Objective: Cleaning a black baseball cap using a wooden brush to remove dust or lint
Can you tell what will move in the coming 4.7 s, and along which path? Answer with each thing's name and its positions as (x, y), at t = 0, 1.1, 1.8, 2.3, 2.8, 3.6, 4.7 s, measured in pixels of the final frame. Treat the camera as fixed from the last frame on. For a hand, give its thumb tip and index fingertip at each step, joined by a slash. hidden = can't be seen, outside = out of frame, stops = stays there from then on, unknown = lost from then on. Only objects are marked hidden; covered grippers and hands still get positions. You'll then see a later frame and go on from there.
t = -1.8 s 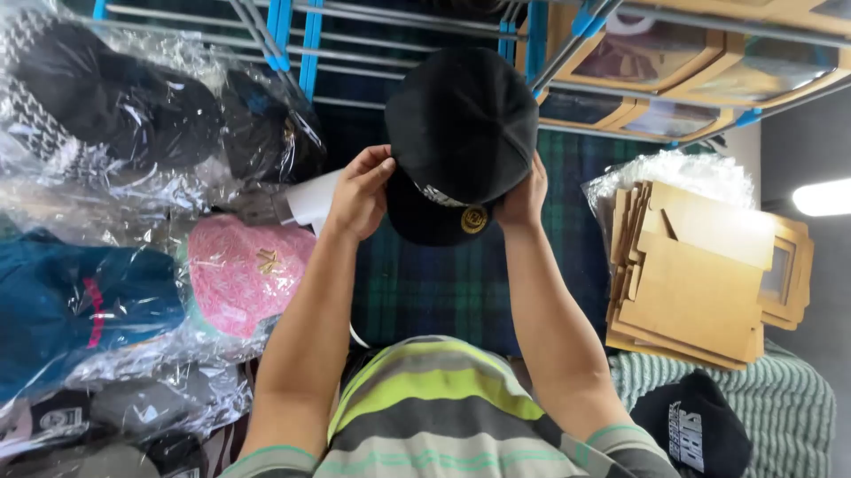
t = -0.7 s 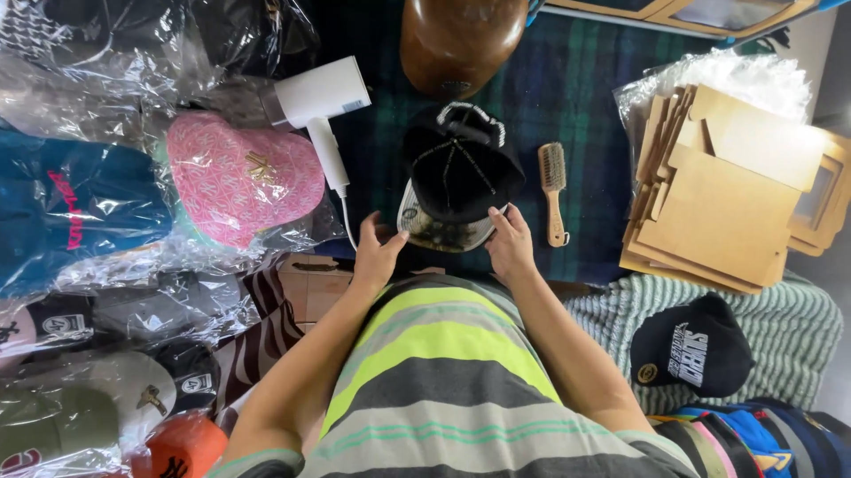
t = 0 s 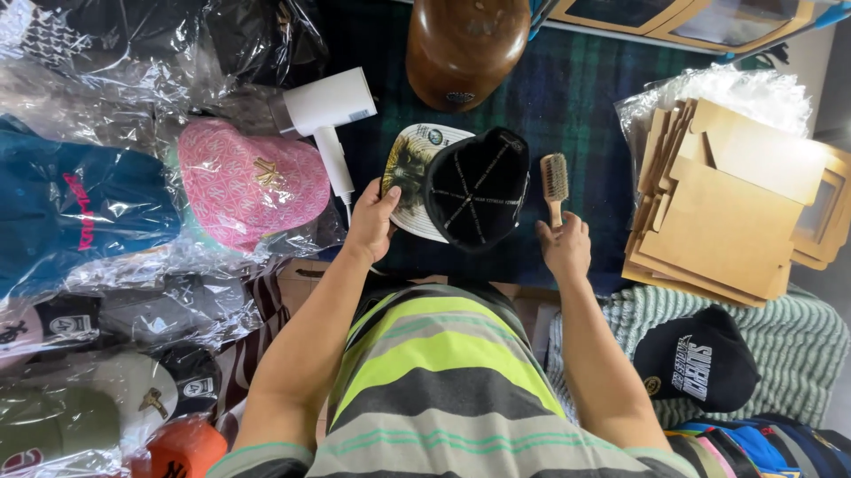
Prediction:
black baseball cap with printed underbrim: (459, 186) (454, 196) (461, 202) (478, 194) (461, 199) (463, 182) (458, 177)
wooden brush: (555, 193) (503, 123) (505, 136) (408, 201) (518, 128) (423, 243) (414, 251)
left hand: (398, 186)/(397, 175) (414, 204)/(416, 190) (415, 215)/(415, 201) (416, 215)/(415, 204) (415, 212)/(413, 197) (386, 192)/(393, 182) (385, 188)/(389, 171)
right hand: (538, 222)/(565, 215) (506, 155)/(522, 129) (506, 173)/(511, 143) (442, 225)/(431, 210) (523, 163)/(527, 137) (450, 249)/(439, 230) (442, 263)/(441, 247)

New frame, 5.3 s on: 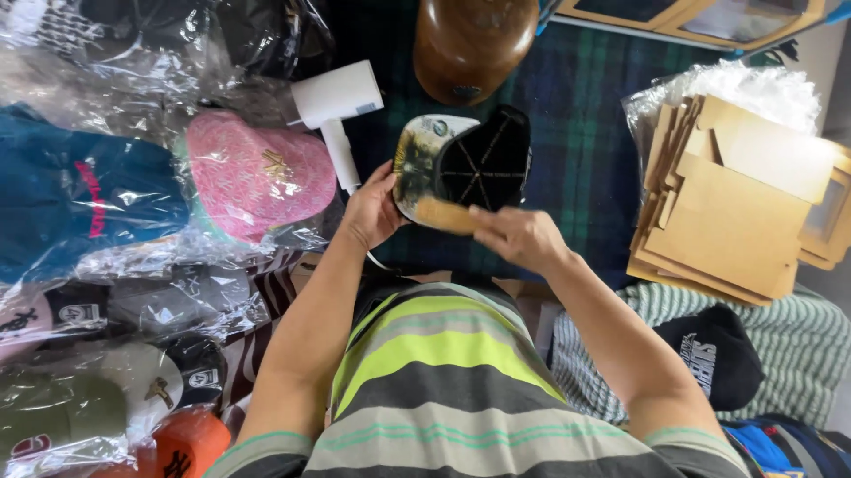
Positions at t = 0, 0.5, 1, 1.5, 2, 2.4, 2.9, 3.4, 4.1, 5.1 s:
black baseball cap with printed underbrim: (463, 166) (458, 170) (449, 169) (452, 151) (451, 154) (455, 154) (455, 147) (452, 160) (458, 150) (468, 158)
wooden brush: (455, 219) (431, 235) (482, 211) (484, 186) (491, 166) (490, 162) (453, 185) (483, 174) (460, 181) (455, 194)
left hand: (393, 177)/(395, 162) (386, 186)/(388, 170) (387, 197)/(378, 178) (408, 182)/(394, 170) (403, 189)/(393, 175) (409, 185)/(406, 168) (408, 180)/(403, 162) (409, 189)/(407, 173) (406, 185)/(402, 167) (419, 183)/(417, 166)
right hand: (471, 236)/(484, 230) (453, 244)/(447, 224) (502, 236)/(506, 215) (502, 217)/(500, 197) (503, 198)/(507, 182) (497, 193)/(502, 181) (470, 214)/(467, 205) (491, 197)/(490, 189) (480, 209)/(474, 200) (464, 221)/(466, 212)

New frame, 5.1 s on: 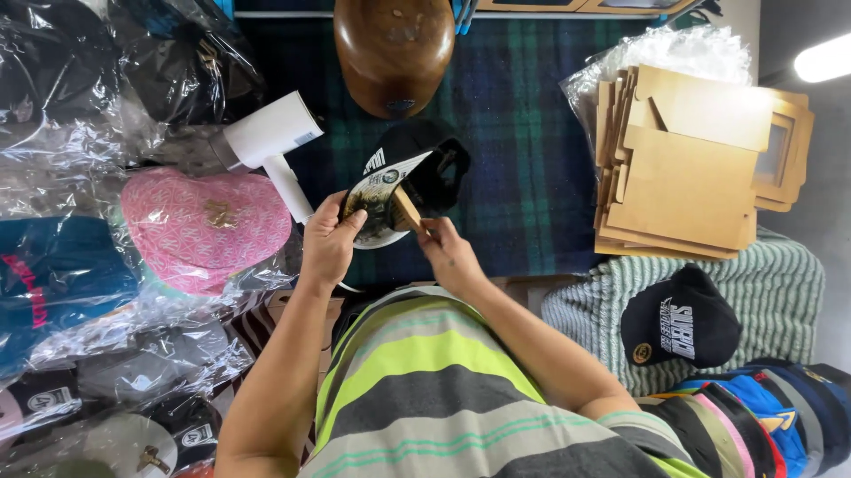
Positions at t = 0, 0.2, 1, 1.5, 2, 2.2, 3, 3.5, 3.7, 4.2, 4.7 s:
black baseball cap with printed underbrim: (410, 179) (393, 185) (391, 184) (382, 164) (396, 165) (388, 168) (394, 163) (391, 170) (400, 163) (378, 152) (380, 197)
wooden brush: (410, 212) (456, 200) (424, 87) (432, 189) (393, 209) (432, 179) (390, 209) (435, 188) (393, 217) (447, 187) (414, 206)
left hand: (365, 212)/(360, 196) (341, 210)/(333, 191) (362, 207)/(351, 184) (346, 191)/(342, 180) (359, 183)/(362, 177) (352, 183)/(355, 180) (356, 183)/(360, 183) (358, 195)/(360, 196) (366, 189)/(367, 189) (338, 153)/(344, 157) (382, 130)/(361, 97)
right hand: (423, 238)/(424, 227) (470, 227)/(475, 213) (425, 150)/(442, 131) (450, 230)/(451, 205) (416, 233)/(411, 223) (445, 212)/(447, 196) (414, 241)/(409, 226) (445, 214)/(449, 209) (416, 242)/(406, 232) (461, 218)/(463, 202) (451, 222)/(441, 209)

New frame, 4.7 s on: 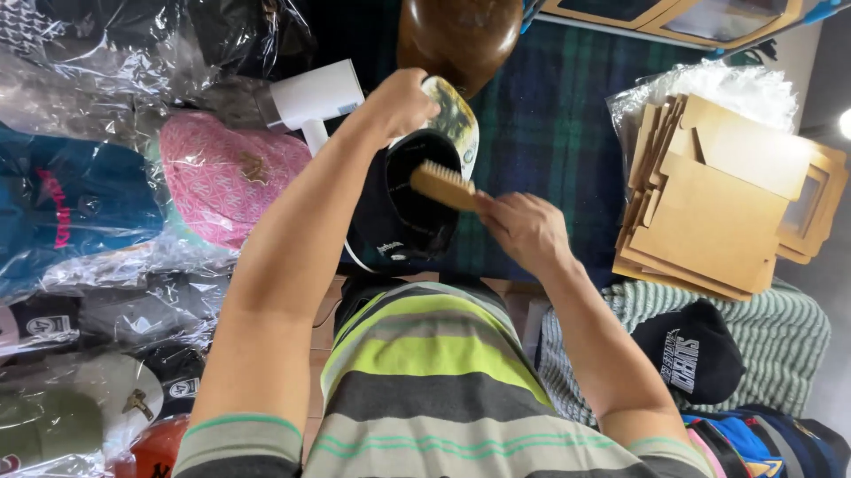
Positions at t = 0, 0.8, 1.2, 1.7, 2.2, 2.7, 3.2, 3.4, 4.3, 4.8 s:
black baseball cap with printed underbrim: (419, 175) (447, 162) (435, 166) (442, 174) (441, 172) (463, 153) (472, 145) (460, 145) (447, 140) (442, 136)
wooden brush: (452, 190) (453, 207) (539, 125) (530, 143) (451, 192) (459, 185) (453, 188) (450, 213) (444, 197) (455, 177)
left hand: (436, 107)/(419, 71) (463, 113)/(455, 79) (447, 111)/(442, 109) (442, 128)/(430, 127) (448, 120)/(440, 120) (459, 118)/(454, 127) (444, 131)/(444, 121) (409, 134)/(411, 131) (397, 157)/(406, 172) (394, 155)/(403, 167)
right hand: (486, 212)/(478, 197) (469, 228)/(468, 219) (509, 165)/(516, 149) (497, 170)/(513, 178) (479, 217)/(463, 200) (474, 206)/(468, 201) (474, 218)/(477, 215) (474, 225)/(474, 217) (456, 217)/(455, 208) (467, 212)/(467, 200)

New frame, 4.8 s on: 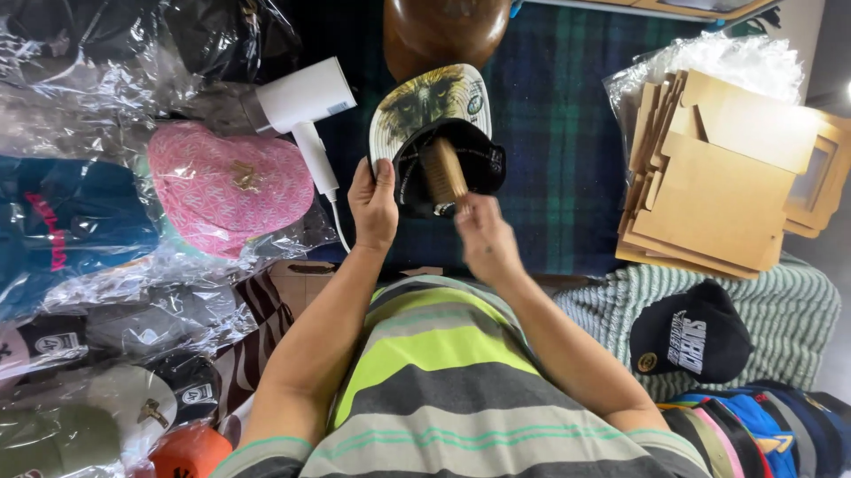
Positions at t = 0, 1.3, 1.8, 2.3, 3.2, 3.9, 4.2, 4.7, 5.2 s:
black baseball cap with printed underbrim: (433, 139) (452, 132) (445, 126) (454, 136) (435, 180) (427, 155) (429, 157) (425, 157) (442, 167)
wooden brush: (449, 178) (438, 191) (470, 183) (444, 195) (463, 102) (492, 181) (464, 195) (429, 180) (487, 163)
left hand: (385, 161)/(395, 172) (401, 147)/(406, 141) (408, 121)/(412, 118) (429, 111)/(428, 120) (400, 211)/(387, 209) (391, 188)/(386, 181) (389, 185)/(380, 184) (393, 191)/(377, 198) (402, 191)/(388, 189)
right hand: (463, 214)/(462, 201) (453, 210)/(453, 199) (488, 219)/(495, 216) (467, 221)/(481, 225) (487, 147)/(496, 139) (490, 224)/(510, 231) (471, 236)/(481, 207) (443, 205)/(445, 193) (489, 188)/(494, 170)

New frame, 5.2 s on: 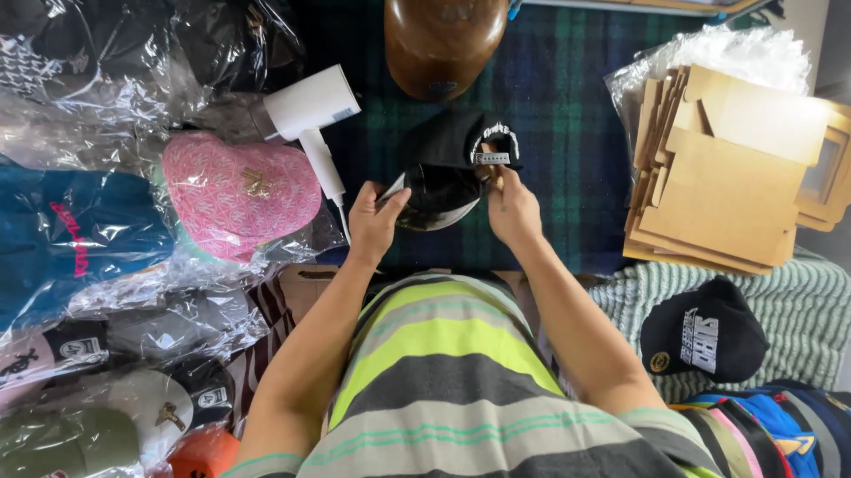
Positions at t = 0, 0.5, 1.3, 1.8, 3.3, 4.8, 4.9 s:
black baseball cap with printed underbrim: (445, 170) (452, 158) (453, 161) (439, 179) (450, 142) (448, 135) (451, 135)
wooden brush: (489, 165) (435, 183) (431, 192) (471, 172) (519, 50) (442, 194) (485, 159)
left hand: (406, 194)/(393, 193) (401, 198)/(395, 199) (397, 196)/(396, 195) (392, 199)/(385, 206) (442, 125)/(402, 75) (411, 154)/(410, 140) (415, 157)/(413, 140)
right hand: (492, 189)/(497, 171) (453, 220)/(451, 201) (451, 226)/(447, 206) (486, 196)/(487, 180) (487, 126)/(502, 114) (464, 212)/(453, 197) (493, 194)/(495, 169)

